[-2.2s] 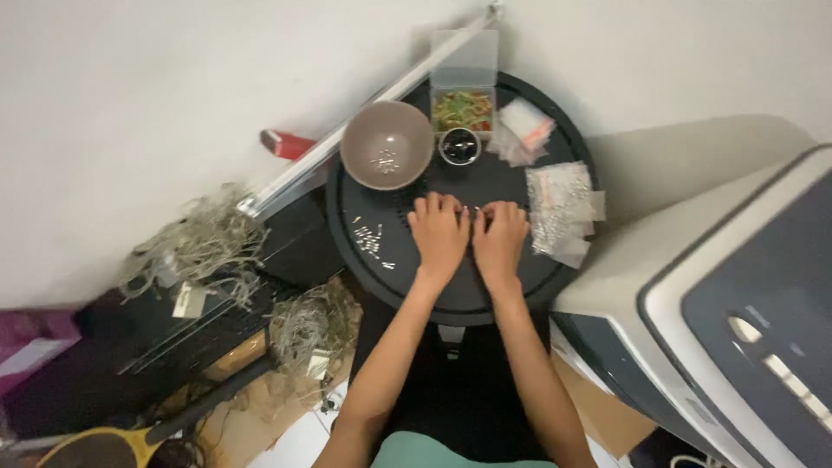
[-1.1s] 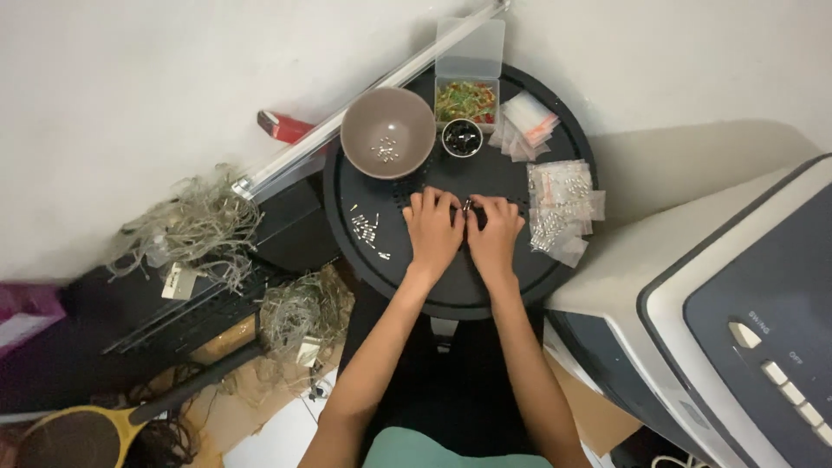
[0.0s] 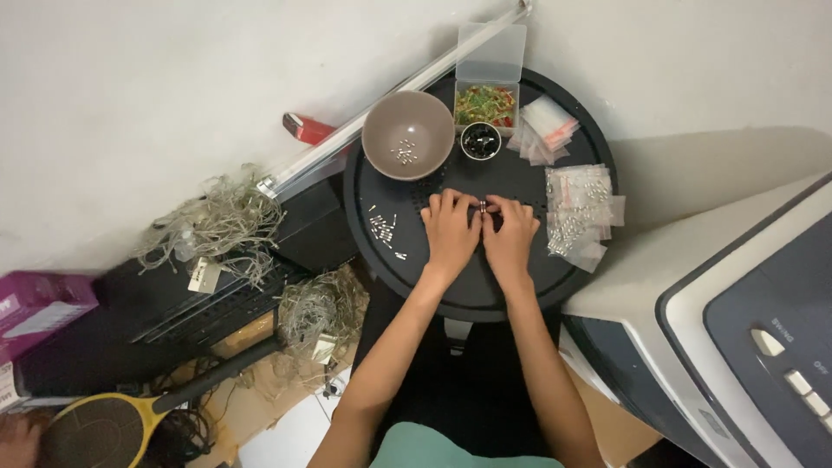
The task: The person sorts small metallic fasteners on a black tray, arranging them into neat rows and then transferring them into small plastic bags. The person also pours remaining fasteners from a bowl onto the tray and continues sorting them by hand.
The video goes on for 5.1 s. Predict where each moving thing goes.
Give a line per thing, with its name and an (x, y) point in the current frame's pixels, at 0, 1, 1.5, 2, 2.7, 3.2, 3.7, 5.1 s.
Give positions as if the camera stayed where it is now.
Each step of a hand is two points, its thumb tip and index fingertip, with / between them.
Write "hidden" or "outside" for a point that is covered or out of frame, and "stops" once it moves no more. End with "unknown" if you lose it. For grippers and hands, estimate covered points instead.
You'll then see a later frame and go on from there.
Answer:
small metal fastener: hidden hidden hidden (373, 219) (473, 203) (481, 206) stops
small metal fastener: hidden hidden (388, 222) (391, 220) (487, 190) (492, 206) stops
left hand: (475, 214)/(475, 210) (391, 209)/(389, 212) (370, 224)/(367, 221) (361, 214)/(356, 226) (471, 209)/(465, 195) (478, 207)/(472, 203) (472, 211)/(473, 205) (479, 216)/(478, 205)
right hand: (486, 216)/(487, 200) (432, 217)/(428, 214) (397, 221)/(388, 219) (397, 222)/(394, 221) (493, 192)/(491, 192) (496, 207)/(495, 205) (493, 212)/(491, 208) (488, 213)/(490, 205)

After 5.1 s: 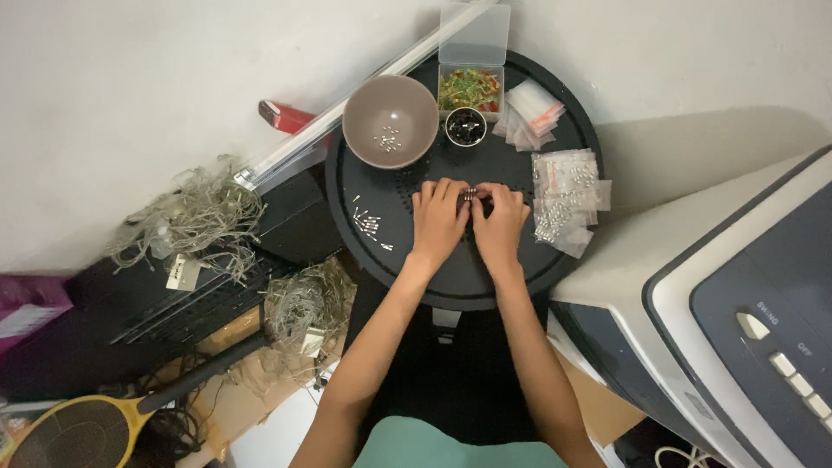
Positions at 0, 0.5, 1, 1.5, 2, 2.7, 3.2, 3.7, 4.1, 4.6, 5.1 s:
small metal fastener: hidden hidden hidden hidden (397, 199) (460, 193) stops
small metal fastener: hidden hidden hidden (371, 219) (418, 188) (478, 192) stops
left hand: (466, 203)/(465, 191) (454, 199)/(454, 193) (342, 205)/(341, 209) (342, 203)/(340, 216) (394, 205)/(389, 207) (454, 188)/(449, 195) (453, 200)/(455, 197) (452, 199)/(455, 198) (453, 197)/(456, 196) (453, 198)/(454, 197) (400, 189)/(400, 195)
right hand: (475, 200)/(476, 192) (477, 201)/(475, 196) (384, 223)/(380, 220) (373, 219)/(371, 217) (422, 189)/(421, 189) (482, 194)/(480, 193) (480, 198)/(479, 186) (483, 197)/(479, 188) (477, 194)/(478, 191) (465, 197)/(475, 189) (443, 204)/(446, 201)

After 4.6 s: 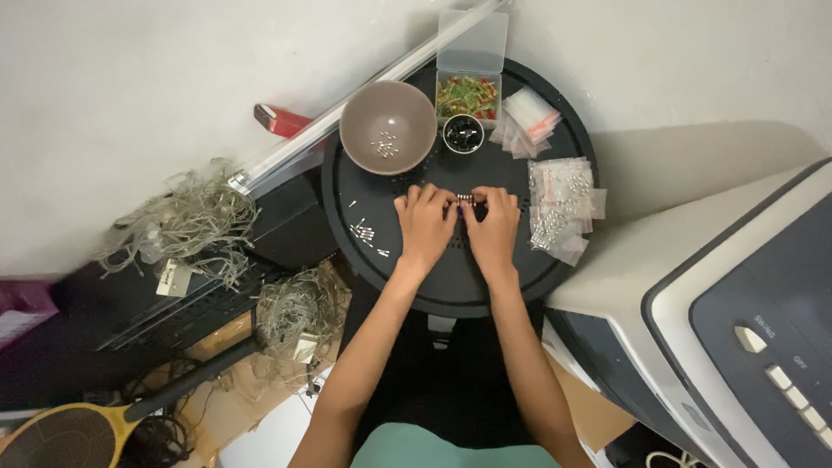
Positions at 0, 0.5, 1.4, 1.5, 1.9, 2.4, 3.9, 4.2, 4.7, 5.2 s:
small metal fastener: hidden hidden (354, 203) (354, 203) (387, 210) (453, 196) stops
small metal fastener: hidden hidden (362, 224) (363, 224) (405, 206) (485, 196) (477, 201) stops
left hand: (451, 205)/(452, 204) (399, 196)/(398, 202) (357, 217)/(350, 219) (356, 215)/(349, 218) (384, 213)/(379, 215) (451, 196)/(445, 199) (448, 203)/(449, 207) stops
right hand: (463, 205)/(473, 197) (441, 211)/(444, 208) (365, 225)/(362, 221) (365, 225)/(364, 224) (411, 208)/(410, 206) (490, 201)/(494, 202) (478, 202)/(483, 205) (473, 202)/(483, 204) (466, 205)/(482, 206) (462, 205)/(483, 205)

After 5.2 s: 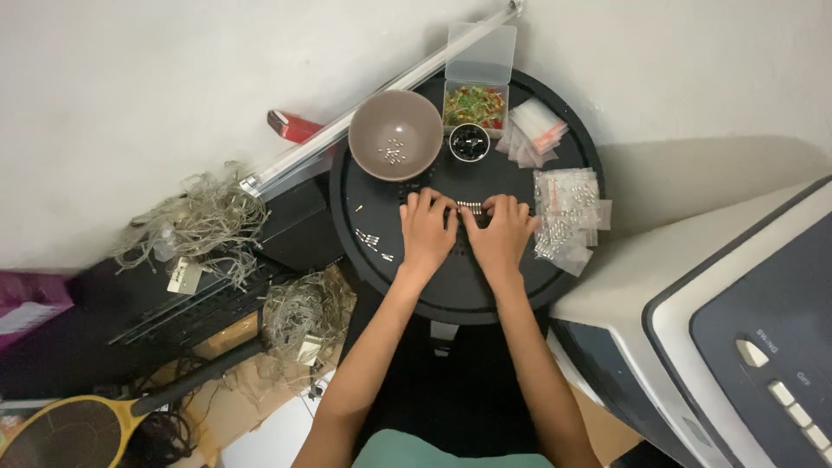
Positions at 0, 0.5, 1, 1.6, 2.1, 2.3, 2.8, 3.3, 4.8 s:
small metal fastener: hidden hidden hidden (363, 228) (366, 225) (386, 214) (454, 197) (456, 204) (456, 206)
small metal fastener: hidden hidden (385, 255) (381, 251) (382, 250) (393, 236) (488, 198) (487, 206) (485, 208)
left hand: (451, 210)/(452, 213) (429, 208)/(429, 210) (349, 228)/(350, 227) (360, 226)/(358, 227) (361, 226)/(358, 228) (380, 216)/(379, 220) (452, 197)/(450, 198) (451, 204)/(454, 200) (453, 215)/(457, 202)
right hand: (465, 212)/(486, 212) (439, 220)/(452, 218) (388, 254)/(396, 252) (386, 253)/(390, 250) (388, 252)/(391, 250) (397, 238)/(402, 237) (491, 205)/(495, 207) (492, 206)/(490, 205) (483, 218)/(484, 204)

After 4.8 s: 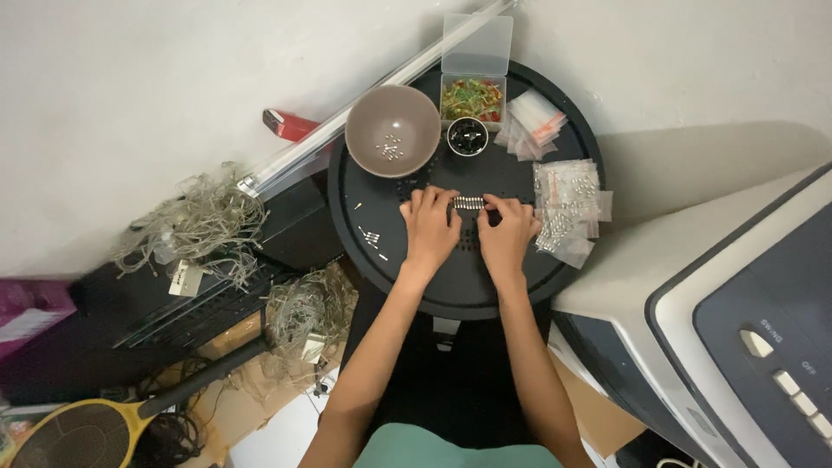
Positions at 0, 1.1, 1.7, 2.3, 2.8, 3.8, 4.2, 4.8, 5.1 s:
small clear plastic zip bag: hidden hidden hidden hidden (521, 143) (521, 143) (538, 142) (545, 153) (523, 180)
left hand: (452, 211)/(456, 198) (464, 209)/(457, 197) (467, 209)/(456, 197) (467, 208)/(456, 197) (465, 208)/(456, 196) (513, 160)/(515, 155) (535, 143)/(535, 149) (550, 144)/(547, 140) (504, 174)/(504, 172)
right hand: (482, 212)/(483, 199) (477, 211)/(483, 200) (474, 210)/(484, 200) (474, 211)/(485, 198) (475, 211)/(484, 198) (526, 195)/(542, 170) (553, 188)/(555, 166) (543, 183)/(551, 163) (512, 193)/(532, 168)

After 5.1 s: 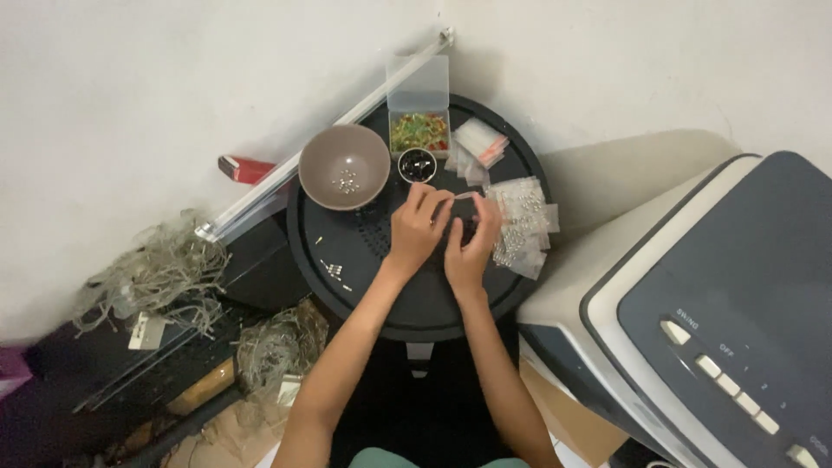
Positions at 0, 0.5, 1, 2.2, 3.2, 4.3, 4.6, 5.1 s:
small clear plastic zip bag: (463, 204) (424, 229) (423, 234) (422, 237) (398, 243) (403, 211) stops
left hand: (449, 200)/(449, 198) (414, 222)/(414, 221) (423, 223)/(422, 225) (424, 227)/(413, 233) (360, 211)/(374, 231) (430, 233)/(419, 228) (417, 225)/(415, 229) (412, 218)/(410, 227)
right hand: (460, 217)/(476, 192) (431, 226)/(431, 220) (425, 230)/(423, 231) (430, 232)/(434, 239) (419, 236)/(419, 227) (421, 233)/(411, 214) (425, 237)/(406, 221) (430, 238)/(413, 216)

